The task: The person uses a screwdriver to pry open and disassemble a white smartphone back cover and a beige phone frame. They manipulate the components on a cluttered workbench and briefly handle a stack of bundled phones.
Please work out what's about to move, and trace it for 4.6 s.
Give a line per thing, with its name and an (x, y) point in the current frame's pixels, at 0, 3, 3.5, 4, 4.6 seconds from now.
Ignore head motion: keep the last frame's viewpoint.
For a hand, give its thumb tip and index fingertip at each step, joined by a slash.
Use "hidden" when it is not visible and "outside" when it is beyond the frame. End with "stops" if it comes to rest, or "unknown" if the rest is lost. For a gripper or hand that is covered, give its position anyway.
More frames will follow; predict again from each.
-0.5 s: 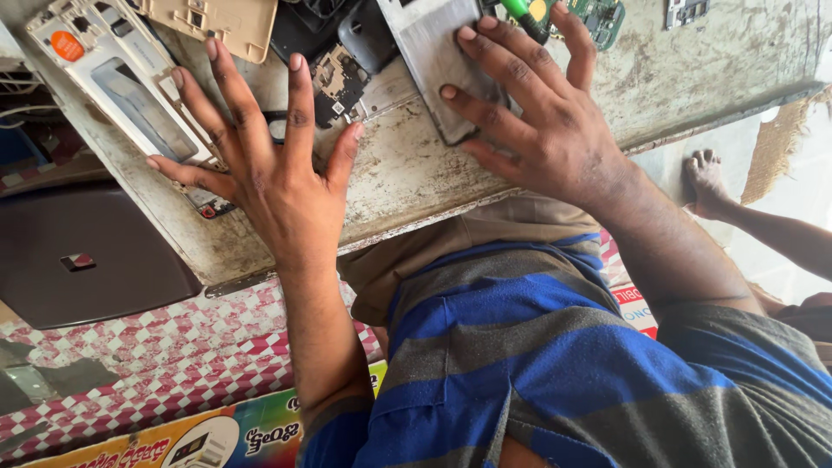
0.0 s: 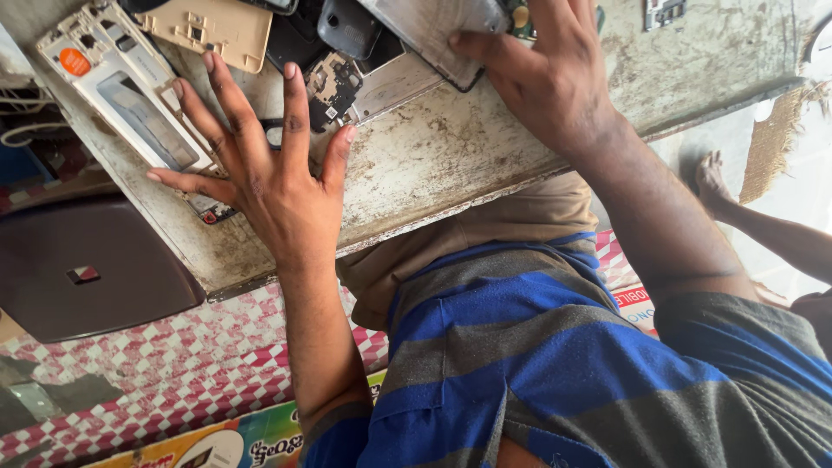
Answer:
grey phone display panel: (432, 26) outside stops
stack of phone screens with green rubber band: hidden hidden (772, 30) (686, 61) (498, 146)
left hand: (356, 127)/(298, 69) (493, 162)/(487, 120) (497, 175)/(498, 132) (577, 164)/(532, 59) (493, 173)/(405, 103)

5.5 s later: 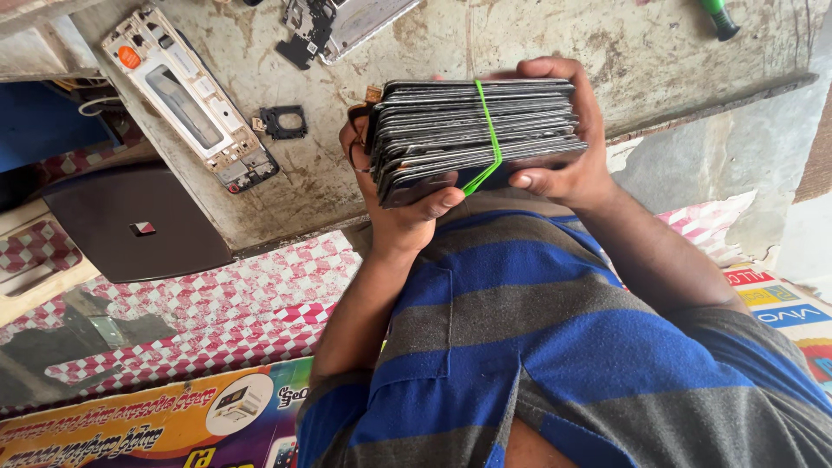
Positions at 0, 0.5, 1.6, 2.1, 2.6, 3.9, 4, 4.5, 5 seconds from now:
stack of phone screens with green rubber band: (476, 137) (498, 108) (469, 139) (463, 136) (454, 141) (454, 120) (460, 117) (464, 119) (458, 120)
left hand: (461, 195)/(388, 118) (410, 188)/(331, 143) (438, 134)/(427, 138) (437, 139)/(422, 136) (437, 175)/(418, 167) (457, 138)/(447, 136) (469, 136)/(460, 133) (494, 149)/(484, 141) (427, 181)/(379, 136)
right hand: (521, 184)/(533, 83) (526, 149)/(568, 70) (484, 182)/(524, 141) (483, 183)/(519, 141) (498, 170)/(510, 164) (480, 151)/(514, 121) (482, 149)/(517, 119) (492, 146)/(523, 118) (472, 157)/(520, 96)

